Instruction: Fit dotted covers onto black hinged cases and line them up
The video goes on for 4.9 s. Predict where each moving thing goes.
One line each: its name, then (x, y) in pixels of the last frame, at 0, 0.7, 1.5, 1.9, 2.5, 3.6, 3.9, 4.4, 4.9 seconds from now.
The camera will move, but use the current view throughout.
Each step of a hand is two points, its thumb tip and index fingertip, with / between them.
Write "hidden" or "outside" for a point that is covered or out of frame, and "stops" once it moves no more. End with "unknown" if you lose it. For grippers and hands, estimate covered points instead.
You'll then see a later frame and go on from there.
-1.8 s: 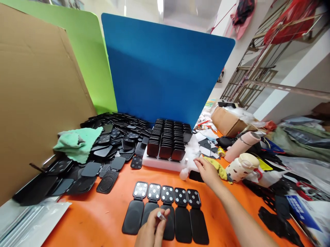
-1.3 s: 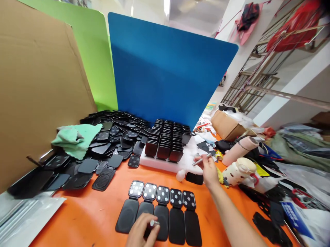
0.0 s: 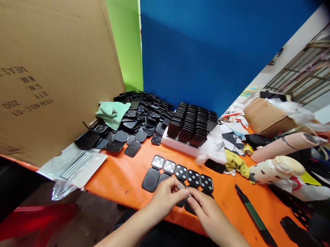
silver rod of stacked magnets: (185, 190) (183, 201) (197, 197) (197, 190) (192, 209) (192, 221) (187, 200) hidden hidden
black hinged case: (136, 143) (136, 143) (167, 185) (181, 212) (184, 202) (183, 206) (180, 204) (185, 204) (181, 204)
left hand: (188, 190)/(182, 190) (159, 171)/(160, 164) (163, 186)/(166, 185) (185, 211)/(190, 201) (174, 222)/(187, 194) (177, 228)/(184, 198) (182, 219)/(183, 193) (175, 219)/(189, 198) (181, 217)/(185, 194)
right hand: (189, 197)/(180, 193) (183, 202)/(178, 210) (193, 191)/(187, 185) (197, 189)/(191, 187) (187, 208)/(182, 206) (179, 211)/(180, 220) (190, 195)/(186, 208) (188, 205)/(180, 201) (187, 199)/(184, 212)

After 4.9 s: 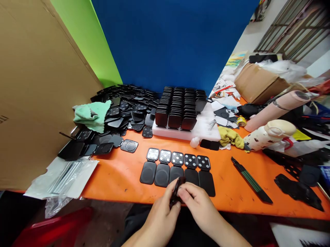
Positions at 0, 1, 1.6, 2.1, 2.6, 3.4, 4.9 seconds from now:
silver rod of stacked magnets: hidden (182, 194) (194, 224) (184, 221) (194, 226) (230, 190) hidden
black hinged case: (176, 191) (173, 193) (174, 211) (163, 194) (176, 204) (214, 185) (220, 178)
black hinged case: (124, 144) (124, 144) (124, 144) (124, 144) (124, 144) (124, 144) (133, 147)
left hand: (179, 203)/(180, 180) (178, 199)/(181, 187) (171, 214)/(183, 199) (167, 191)/(170, 193) (175, 210)/(183, 200) (208, 181)/(207, 168) (132, 144)/(135, 140)
right hand: (180, 186)/(180, 199) (183, 187)/(178, 199) (181, 195)/(182, 212) (175, 194)/(171, 207) (179, 197)/(177, 205) (218, 185)/(219, 194) unknown

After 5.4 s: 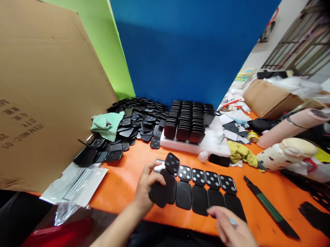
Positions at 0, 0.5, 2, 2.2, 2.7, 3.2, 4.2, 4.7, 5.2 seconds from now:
silver rod of stacked magnets: hidden (204, 218) hidden hidden hidden (197, 206) (195, 221) (199, 230) (203, 240)
black hinged case: (166, 181) (186, 203) (195, 209) (194, 206) (194, 207) (186, 215) (190, 205) (189, 209) (182, 216)
left hand: (160, 180)/(164, 185) (187, 198)/(191, 189) (191, 227)/(194, 198) (189, 225)/(192, 197) (186, 232)/(193, 200) (192, 228)/(195, 204) (189, 223)/(191, 195) (178, 226)/(190, 200) (182, 228)/(187, 203)

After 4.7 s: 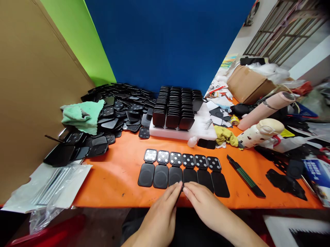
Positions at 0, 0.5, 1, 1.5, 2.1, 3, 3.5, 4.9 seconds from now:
silver rod of stacked magnets: (191, 209) (195, 217) (200, 226) (196, 229) (195, 232) (185, 200) (194, 198) hidden
black hinged case: (181, 191) (175, 199) (174, 202) (175, 208) (172, 207) (131, 167) (134, 167) (134, 167)
black hinged case: (145, 129) (145, 129) (145, 129) (145, 129) (145, 129) (145, 129) (144, 130) (178, 180)
left hand: (172, 208)/(182, 184) (176, 210)/(179, 186) (174, 206)/(182, 192) (171, 211)/(182, 195) (175, 208)/(184, 199) (136, 152)/(135, 141) (140, 132)/(137, 129) (175, 200)/(181, 168)
right hand: (184, 188)/(183, 198) (179, 188)/(180, 202) (179, 193)/(182, 210) (178, 190)/(181, 206) (176, 200)/(176, 208) (180, 178)/(177, 192) (193, 178)/(184, 189) (184, 178)/(180, 183)

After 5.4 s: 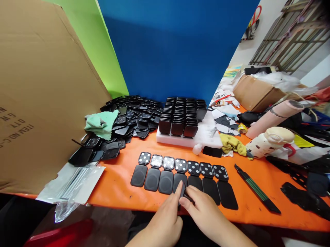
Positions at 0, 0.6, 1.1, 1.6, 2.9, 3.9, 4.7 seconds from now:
silver rod of stacked magnets: hidden hidden (185, 190) hidden (203, 224) (226, 242) hidden
black hinged case: (182, 191) (181, 190) (181, 195) (185, 200) (187, 207) (204, 201) (208, 199)
green and black utility knife: (256, 189) (256, 189) (256, 189) (256, 189) (256, 189) (256, 189) (264, 176)
left hand: (175, 217)/(182, 183) (181, 208)/(180, 180) (184, 220)/(183, 184) (176, 225)/(187, 194) (182, 212)/(194, 199) (197, 207)/(214, 197) (210, 192)/(209, 191)
right hand: (182, 197)/(182, 203) (181, 201)/(180, 206) (187, 186)/(184, 198) (183, 197)/(186, 211) (192, 192)/(192, 209) (205, 190)/(210, 208) (260, 177)/(259, 175)

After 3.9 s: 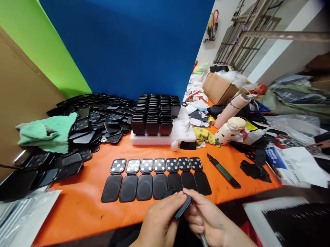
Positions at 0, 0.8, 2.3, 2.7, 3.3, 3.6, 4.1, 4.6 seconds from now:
silver rod of stacked magnets: (203, 237) hidden (200, 190) (194, 189) (184, 187) (181, 176) hidden hidden
black hinged case: (180, 204) (184, 199) (211, 177) stops
black hinged case: (68, 171) (68, 171) (68, 171) (65, 163) (157, 186) (161, 215) (169, 190) (171, 192)
green and black utility knife: (223, 171) (229, 162) (230, 167) stops
left hand: (175, 211)/(190, 197) (187, 191)/(186, 188) (107, 171)/(107, 159) (73, 164)/(73, 155) (136, 171)/(153, 174) (162, 219)/(173, 199) (164, 212)/(168, 181) (164, 224)/(169, 187)
right hand: (183, 189)/(188, 206) (226, 163)/(225, 161) (190, 188)/(190, 193) unknown

